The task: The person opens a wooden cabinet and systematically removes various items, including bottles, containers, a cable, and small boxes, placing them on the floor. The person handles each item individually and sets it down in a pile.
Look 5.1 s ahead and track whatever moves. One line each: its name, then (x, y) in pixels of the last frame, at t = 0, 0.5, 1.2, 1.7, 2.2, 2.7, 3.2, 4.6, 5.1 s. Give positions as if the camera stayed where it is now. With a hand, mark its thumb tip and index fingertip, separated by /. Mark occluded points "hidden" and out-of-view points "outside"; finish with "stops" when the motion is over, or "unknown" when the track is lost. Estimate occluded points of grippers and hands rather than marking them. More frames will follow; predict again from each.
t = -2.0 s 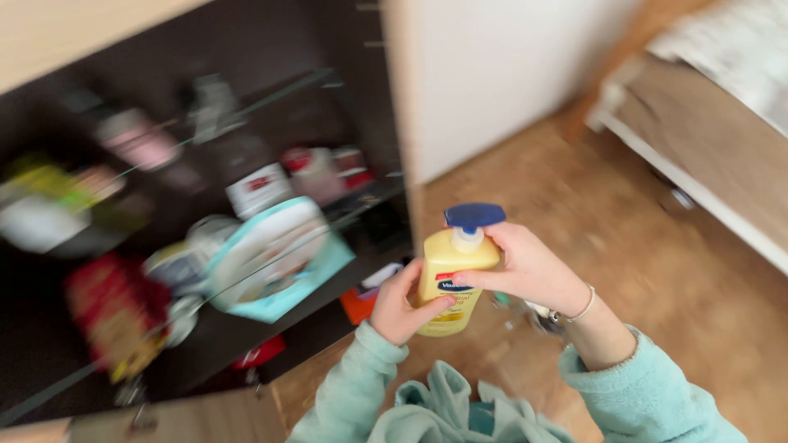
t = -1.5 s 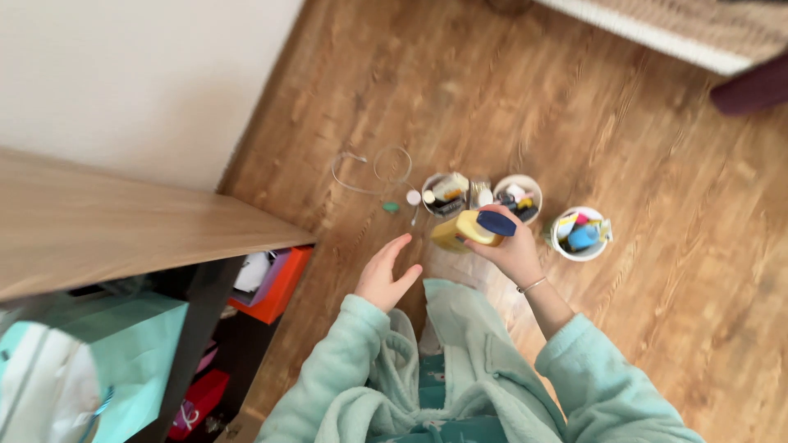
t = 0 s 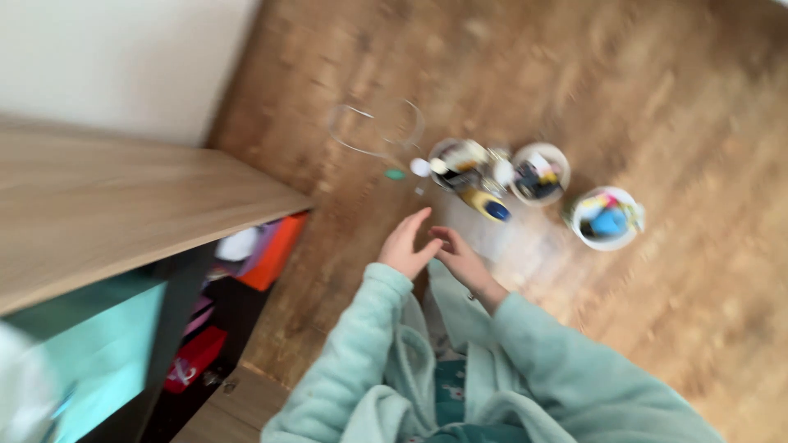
small dark spray bottle with peach label: outside outside outside outside outside outside outside (542, 180) (543, 164)
left hand: (437, 243)/(427, 210) outside outside outside outside outside outside (495, 222)/(498, 208) (491, 217)/(493, 204)
right hand: (430, 246)/(434, 229) outside outside outside outside outside outside (549, 201)/(548, 205) (531, 199)/(533, 191)

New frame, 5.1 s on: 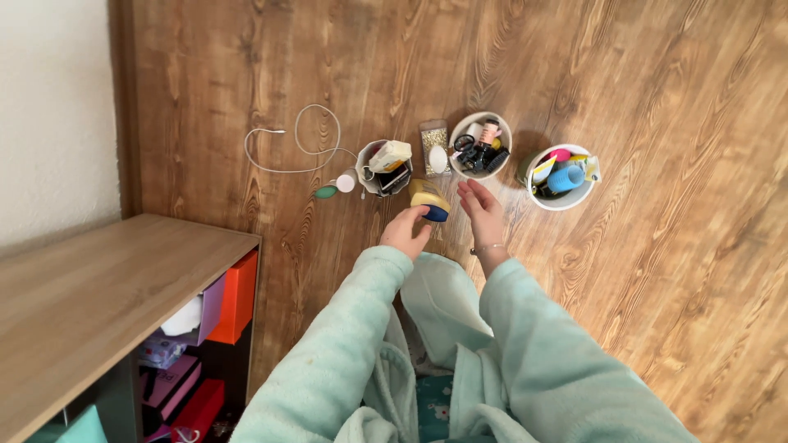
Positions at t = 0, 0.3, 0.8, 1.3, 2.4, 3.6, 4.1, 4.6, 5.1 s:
yellow-green carton: outside outside outside outside outside (420, 210) (466, 146) (458, 147) (458, 147)
left hand: (427, 227)/(428, 211) (378, 241)/(374, 218) outside outside outside (377, 267)/(362, 226) (415, 235)/(412, 207) (412, 232)/(409, 204) (330, 266)/(311, 235)
right hand: (467, 193)/(470, 181) (399, 221)/(391, 192) outside outside outside (418, 231)/(433, 196) (476, 147)/(482, 162) (468, 163)/(483, 157) (299, 272)/(281, 256)

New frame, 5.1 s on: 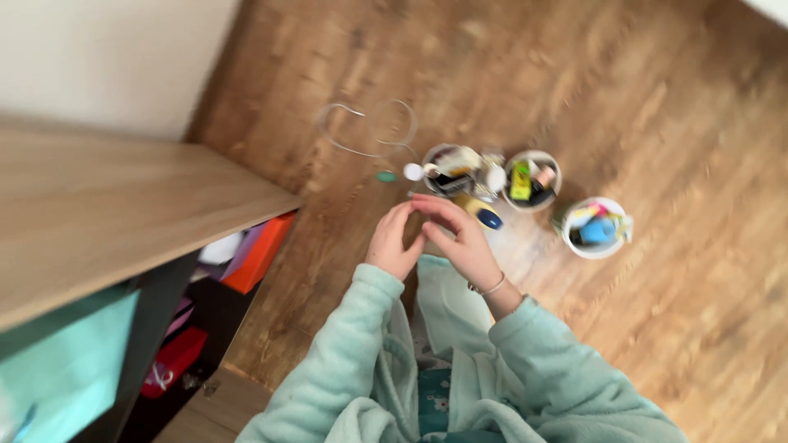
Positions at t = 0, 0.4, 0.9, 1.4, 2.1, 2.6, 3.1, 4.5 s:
small white paper packet: outside outside outside outside outside outside outside (497, 215)
left hand: (424, 236)/(418, 203) (259, 358)/(232, 329) outside outside outside outside outside/(70, 426) (514, 256)/(516, 242)
right hand: (423, 224)/(413, 206) (180, 421)/(144, 409) outside outside outside outside outside (495, 224)/(496, 220)

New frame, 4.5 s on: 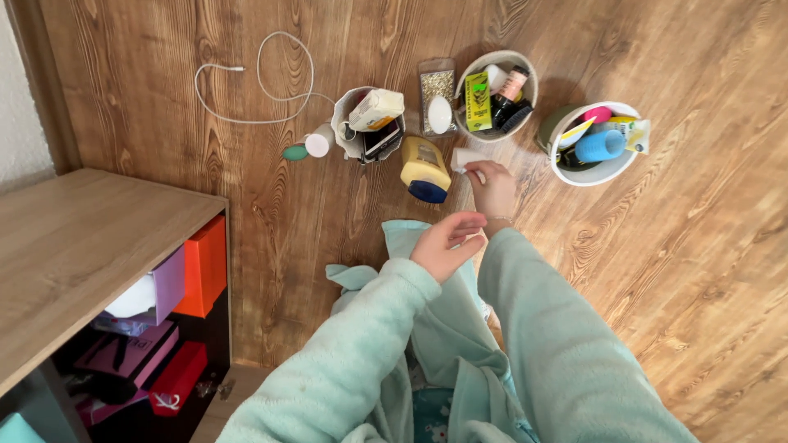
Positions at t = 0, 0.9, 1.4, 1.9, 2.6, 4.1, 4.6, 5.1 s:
small white paper packet: outside outside outside outside outside outside outside (464, 237)
left hand: (483, 242)/(484, 217) (356, 289)/(354, 247) outside outside outside outside outside (401, 278)/(416, 262)
right hand: (467, 172)/(467, 168) (367, 267)/(345, 258) outside outside outside outside outside (475, 241)/(470, 239)

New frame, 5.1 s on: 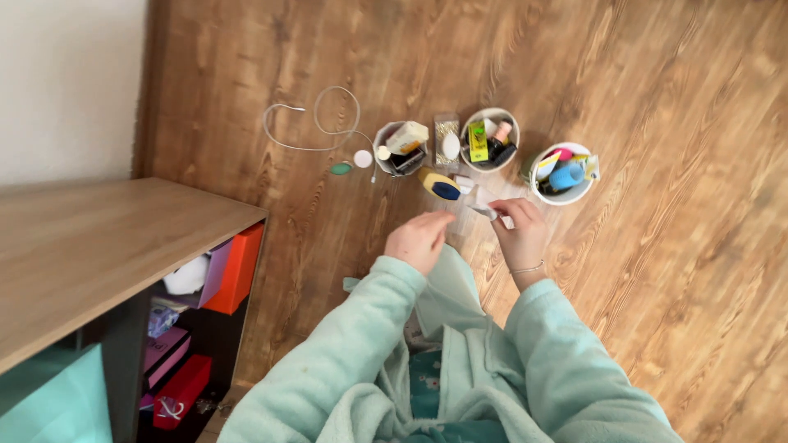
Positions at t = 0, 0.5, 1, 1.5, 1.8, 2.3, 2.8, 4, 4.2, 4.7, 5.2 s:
small white paper packet: (484, 210) (487, 191) (479, 190) stops
left hand: (442, 230)/(453, 219) (480, 236)/(490, 215) (480, 232)/(487, 211) (488, 227)/(494, 199) (380, 264)/(370, 233) outside outside outside outside outside outside
right hand: (492, 212)/(490, 206) (495, 197)/(497, 193) (485, 205)/(485, 195) (509, 170)/(505, 159) (359, 248)/(349, 246) outside outside outside outside outside outside

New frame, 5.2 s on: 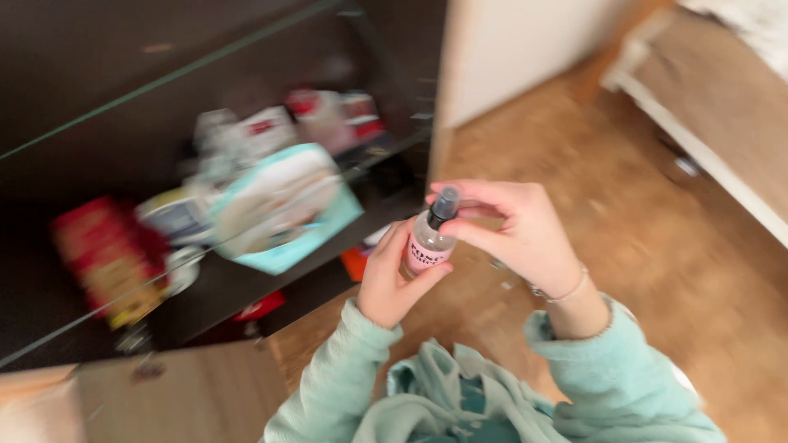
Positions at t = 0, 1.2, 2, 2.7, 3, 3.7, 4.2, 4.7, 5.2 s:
pink rose water spray bottle: (431, 239) (609, 369) (597, 359) stops
clear glass perfume bottle with black cap: (222, 148) (222, 148) (222, 148) (222, 148) (222, 148) (226, 144) (327, 170) (532, 225) (534, 292)
left hand: (455, 268)/(432, 221) (606, 363)/(613, 353) (598, 344)/(603, 333) (480, 252)/(483, 230) (319, 236)/(322, 217) (243, 174)/(208, 146) (329, 201)/(309, 170) (523, 244)/(519, 205) (498, 287)/(498, 276)
right hand: (439, 229)/(434, 196) (624, 359)/(639, 358) (624, 354)/(637, 345) (505, 240)/(496, 235) (352, 217)/(340, 213) (239, 162)/(238, 121) (336, 187)/(339, 147) (526, 251)/(531, 211) (526, 299)/(545, 292)

